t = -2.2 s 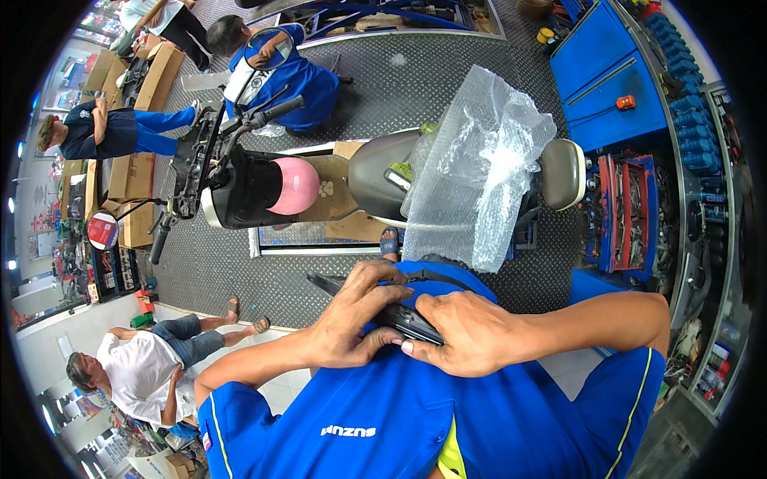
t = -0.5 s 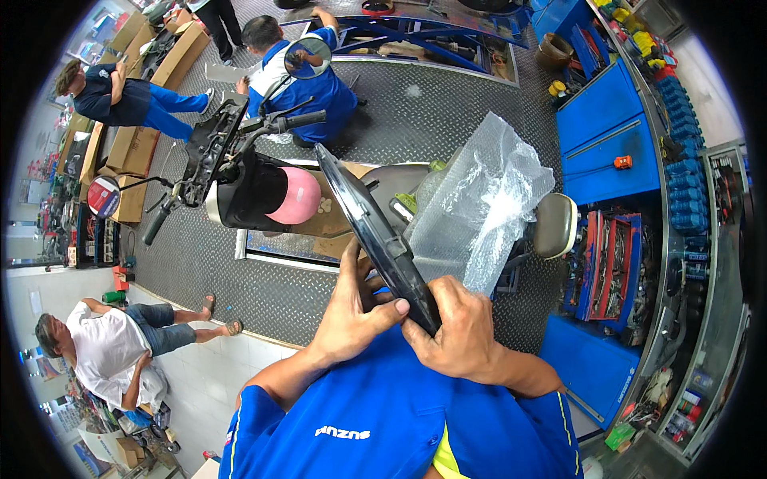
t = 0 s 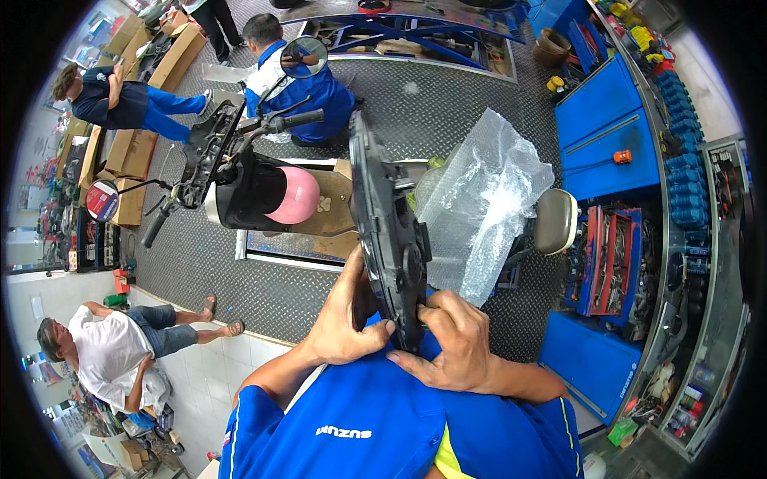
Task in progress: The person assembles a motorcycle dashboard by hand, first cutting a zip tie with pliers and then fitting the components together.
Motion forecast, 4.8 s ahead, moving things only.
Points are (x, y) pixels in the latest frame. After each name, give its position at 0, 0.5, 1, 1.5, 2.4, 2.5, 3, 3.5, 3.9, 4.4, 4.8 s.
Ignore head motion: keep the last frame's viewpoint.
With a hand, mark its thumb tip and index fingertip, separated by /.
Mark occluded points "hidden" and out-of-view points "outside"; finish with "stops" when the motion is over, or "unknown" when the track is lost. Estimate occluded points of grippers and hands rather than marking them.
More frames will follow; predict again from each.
black motorcycle dashboard panel: (389, 239) (393, 239) (401, 239) (404, 240) (449, 246) (459, 255) (466, 274) (490, 316) (504, 328) (488, 282) (499, 263)
left hand: (394, 327)/(378, 238) (371, 335)/(379, 244) (362, 317)/(393, 254) (363, 314)/(399, 261) (403, 338)/(421, 253) (412, 347)/(427, 257) (403, 365)/(440, 294) (407, 392)/(444, 317) (407, 400)/(450, 331) (421, 374)/(449, 299) (452, 365)/(454, 269)
right hand: (395, 353)/(420, 315) (412, 374)/(454, 244) (395, 359)/(454, 228) (390, 356)/(461, 224) (422, 339)/(480, 217) (429, 348)/(481, 221) (427, 380)/(472, 248) (420, 397)/(457, 311) (424, 402)/(438, 340) (430, 378)/(479, 269) (452, 350)/(496, 249)

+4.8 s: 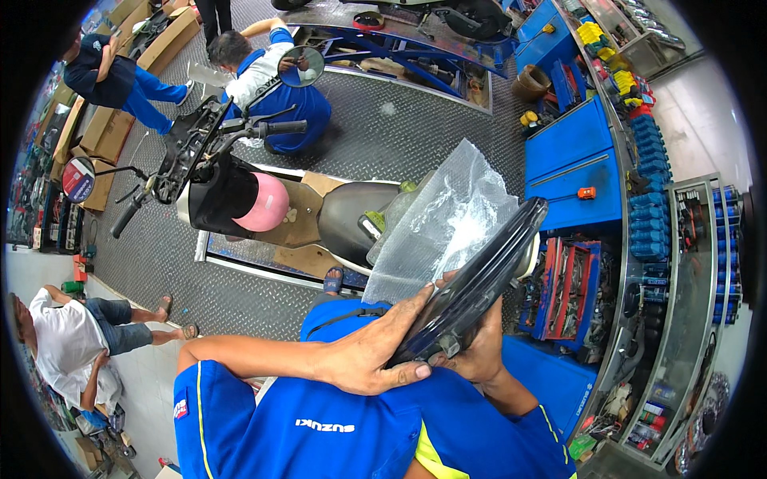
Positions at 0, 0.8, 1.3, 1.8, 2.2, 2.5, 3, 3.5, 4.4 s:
black motorcycle dashboard panel: (470, 287) (436, 268) (424, 278) (421, 284) (421, 301) (419, 325) (417, 326) (411, 332) (383, 271)
left hand: (424, 379)/(427, 290) (421, 296)/(426, 237) (415, 304)/(415, 226) (419, 308)/(404, 270) (416, 319)/(383, 304) (414, 329)/(408, 312) (412, 307)/(397, 311) (406, 302)/(395, 314) (391, 334)/(397, 278)
right hand: (424, 365)/(466, 274) (404, 344)/(444, 246) (390, 351)/(433, 252) (393, 327)/(422, 271) (428, 314)/(423, 287) (440, 341)/(437, 276) (447, 344)/(434, 273) (442, 342)/(434, 269) (405, 310)/(433, 253)

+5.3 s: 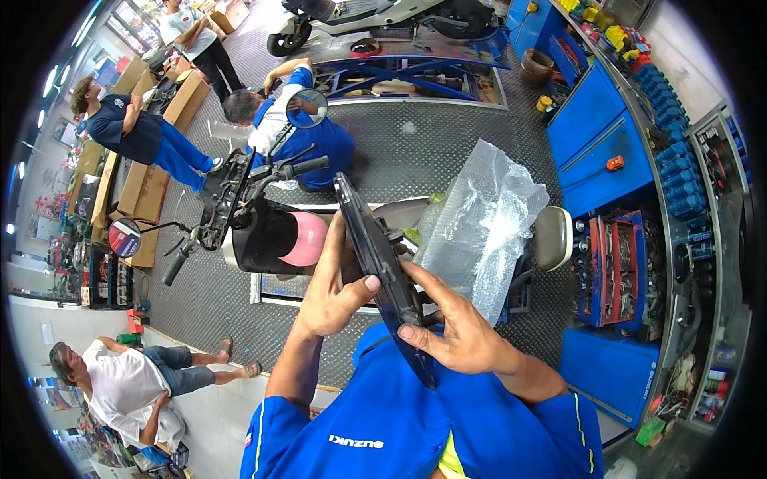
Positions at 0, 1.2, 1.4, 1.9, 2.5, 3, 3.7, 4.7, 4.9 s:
black motorcycle dashboard panel: (386, 278) (364, 281) (362, 281) (367, 280) (415, 273) (430, 279) (423, 293) stops
left hand: (379, 279)/(362, 209) (340, 308)/(349, 207) (340, 312)/(345, 209) (345, 307)/(348, 215) (416, 296)/(408, 211) (416, 298)/(432, 228) (408, 328)/(432, 244) (428, 262)/(407, 187) (430, 267)/(410, 179)
right hand: (399, 335)/(406, 258) (367, 364)/(423, 243) (365, 368)/(421, 246) (364, 364)/(424, 243) (428, 307)/(409, 243) (441, 302)/(419, 250) (432, 329)/(415, 261) (414, 332)/(400, 278) (417, 333)/(403, 288)

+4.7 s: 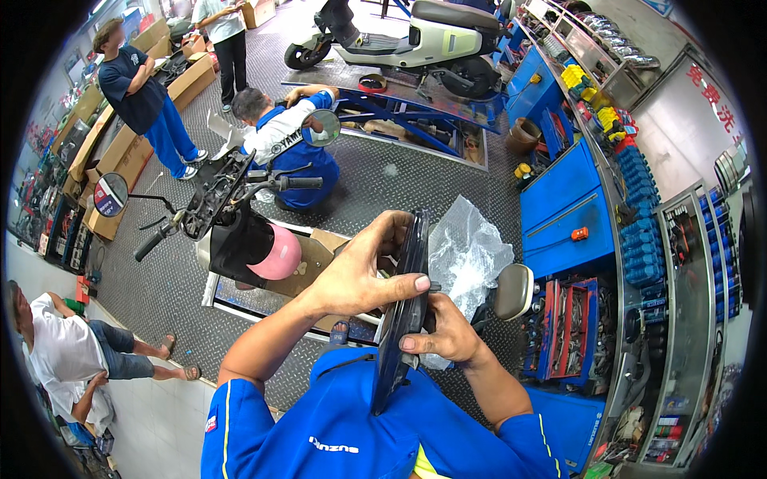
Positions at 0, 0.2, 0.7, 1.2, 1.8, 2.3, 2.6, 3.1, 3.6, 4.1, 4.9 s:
black motorcycle dashboard panel: (405, 311) (408, 312) (408, 314) (415, 310) (407, 308) (399, 309) (389, 312) (382, 315) (377, 316) (386, 314) (401, 308)
left hand: (427, 285)/(412, 222) (427, 290)/(415, 216) (426, 291)/(414, 221) (415, 323)/(412, 228) (403, 322)/(401, 237) (383, 322)/(390, 264) (376, 327)/(388, 283) (368, 329)/(375, 291) (361, 325)/(365, 313) (371, 323)/(361, 339) (379, 326)/(359, 321)
right hand: (399, 348)/(388, 301) (403, 349)/(390, 309) (405, 349)/(392, 309) (409, 346)/(393, 306) (404, 345)/(388, 305) (387, 349)/(387, 298) (378, 358)/(380, 303) (372, 363)/(373, 307) (367, 362)/(373, 308) (369, 358)/(381, 301) (397, 310)/(382, 291)

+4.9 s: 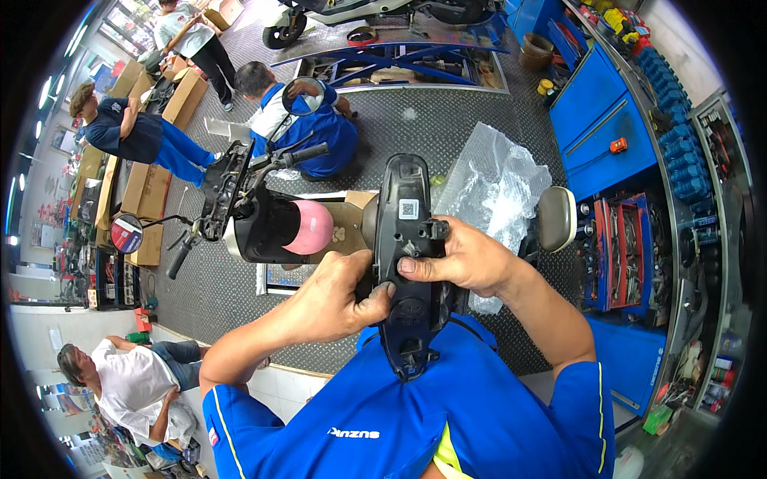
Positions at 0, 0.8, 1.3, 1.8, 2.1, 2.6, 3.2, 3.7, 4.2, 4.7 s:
black motorcycle dashboard panel: (410, 266) (423, 266) (426, 268) (447, 261) (477, 278) (480, 281) (473, 274) (453, 269) (397, 224) (347, 273)
left hand: (390, 290)/(369, 287) (414, 273)/(397, 276) (417, 272)/(407, 272) (414, 281)/(395, 292) (441, 352)/(436, 307) (442, 324)/(467, 296) (441, 328)/(470, 289) (422, 304)/(465, 284) (406, 288)/(411, 241) (350, 288)/(359, 238)
right hand: (400, 271)/(386, 250) (403, 255)/(391, 226) (406, 254)/(396, 230) (443, 257)/(427, 225) (510, 260)/(480, 223) (528, 261)/(487, 229) (514, 251)/(463, 232) (477, 249)/(457, 221) (409, 329)/(449, 252) (439, 312)/(423, 262)

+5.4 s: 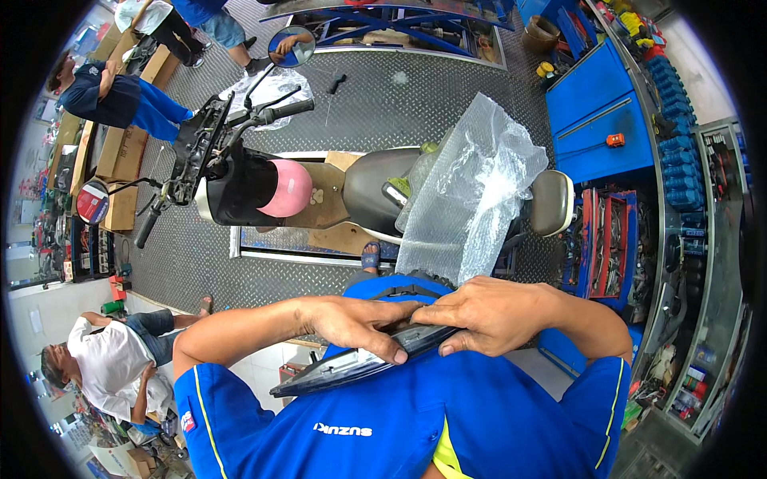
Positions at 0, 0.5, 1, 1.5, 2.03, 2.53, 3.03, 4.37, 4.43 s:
black motorcycle dashboard panel: (366, 359) (370, 348) (365, 349) (339, 338) (280, 300) (437, 375) (557, 389) (590, 298) (589, 306)
left hand: (400, 365)/(431, 316) (399, 330)/(431, 306) (395, 331)/(430, 316) (342, 311)/(372, 275) (312, 262)/(349, 231) (444, 349)/(470, 324) (575, 392)/(552, 383) (605, 293)/(572, 286) (602, 294)/(570, 288)
right hand: (446, 354)/(415, 318) (431, 329)/(423, 302) (425, 328)/(417, 303) (312, 293)/(328, 262) (141, 245)/(147, 202) (481, 349)/(491, 318) (599, 337)/(595, 336) (598, 230)/(597, 228) (597, 228)/(596, 226)

